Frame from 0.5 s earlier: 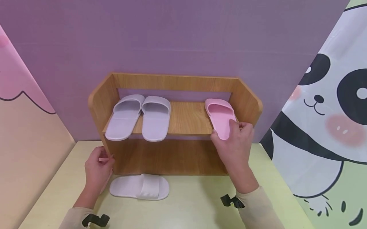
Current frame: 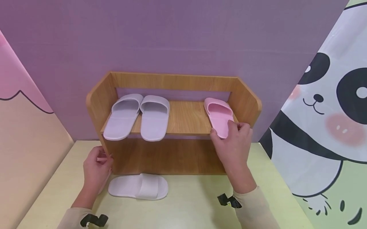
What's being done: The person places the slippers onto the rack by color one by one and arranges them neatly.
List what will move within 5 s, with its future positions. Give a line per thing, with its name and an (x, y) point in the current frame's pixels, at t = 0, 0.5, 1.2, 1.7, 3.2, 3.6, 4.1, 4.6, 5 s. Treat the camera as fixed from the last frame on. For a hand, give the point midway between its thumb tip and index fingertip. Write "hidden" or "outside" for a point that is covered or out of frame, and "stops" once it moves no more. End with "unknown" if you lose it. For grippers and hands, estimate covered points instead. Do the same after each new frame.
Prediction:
left hand: (121, 151) (120, 151) (120, 151) (120, 151) (120, 151) (120, 150) (114, 156) (110, 169) (110, 176)
right hand: (227, 125) (226, 126) (236, 137) (247, 147) (243, 144) stops

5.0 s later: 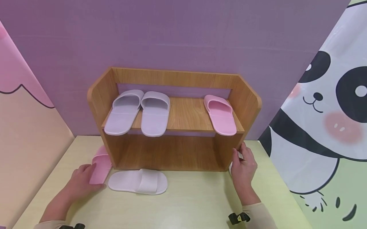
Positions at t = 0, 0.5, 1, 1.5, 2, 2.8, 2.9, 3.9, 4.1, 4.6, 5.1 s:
pink slipper: (101, 166) (101, 166) (100, 164) (101, 163) (100, 162) (93, 146) (92, 143) (82, 132) (78, 132) (74, 131) (88, 128)
left hand: (111, 171) (110, 172) (108, 169) (108, 168) (110, 167) (102, 155) (103, 153) (97, 149) (94, 149) (90, 150) (102, 148)

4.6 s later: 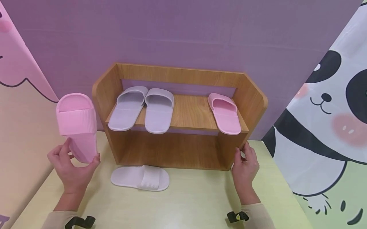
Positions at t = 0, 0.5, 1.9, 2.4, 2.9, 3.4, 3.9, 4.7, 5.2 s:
pink slipper: (78, 127) (92, 124) (163, 120) (177, 117) (193, 115) (194, 108) (196, 108) (198, 108) (198, 109)
left hand: (94, 145) (105, 144) (163, 138) (180, 133) (196, 128) (199, 122) (202, 119) (207, 121) (207, 122)

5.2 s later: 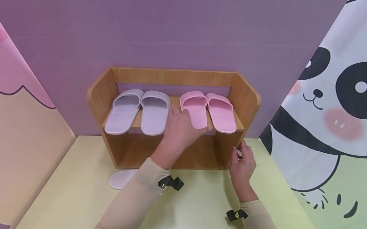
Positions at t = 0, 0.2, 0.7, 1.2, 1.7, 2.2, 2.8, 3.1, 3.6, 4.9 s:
white slipper: (124, 179) (124, 179) (124, 179) (124, 179) (124, 179) (124, 179) (139, 179) stops
left hand: (203, 122) (203, 122) (209, 129) (199, 157) (166, 172) (147, 174) (136, 175) (136, 177) (136, 178) (136, 181)

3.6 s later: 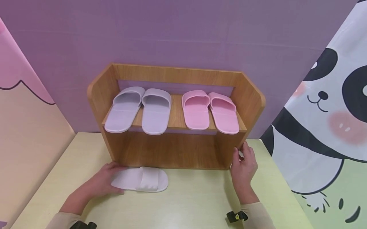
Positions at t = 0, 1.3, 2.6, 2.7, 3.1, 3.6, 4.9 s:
white slipper: (139, 179) (140, 180) (151, 173) (152, 172) (156, 167) (157, 157) (160, 146)
left hand: (136, 177) (135, 180) (145, 176) (146, 176) (149, 172) (152, 166) (161, 155)

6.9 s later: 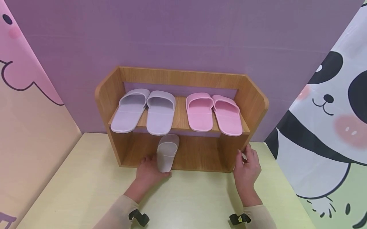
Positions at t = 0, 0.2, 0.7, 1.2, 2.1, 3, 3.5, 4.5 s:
left hand: (171, 162) (173, 163) (174, 163) (167, 163) (122, 144) (127, 143) stops
right hand: (246, 145) (246, 145) (246, 145) (246, 145) (247, 145) (247, 146) (250, 152) (244, 167)

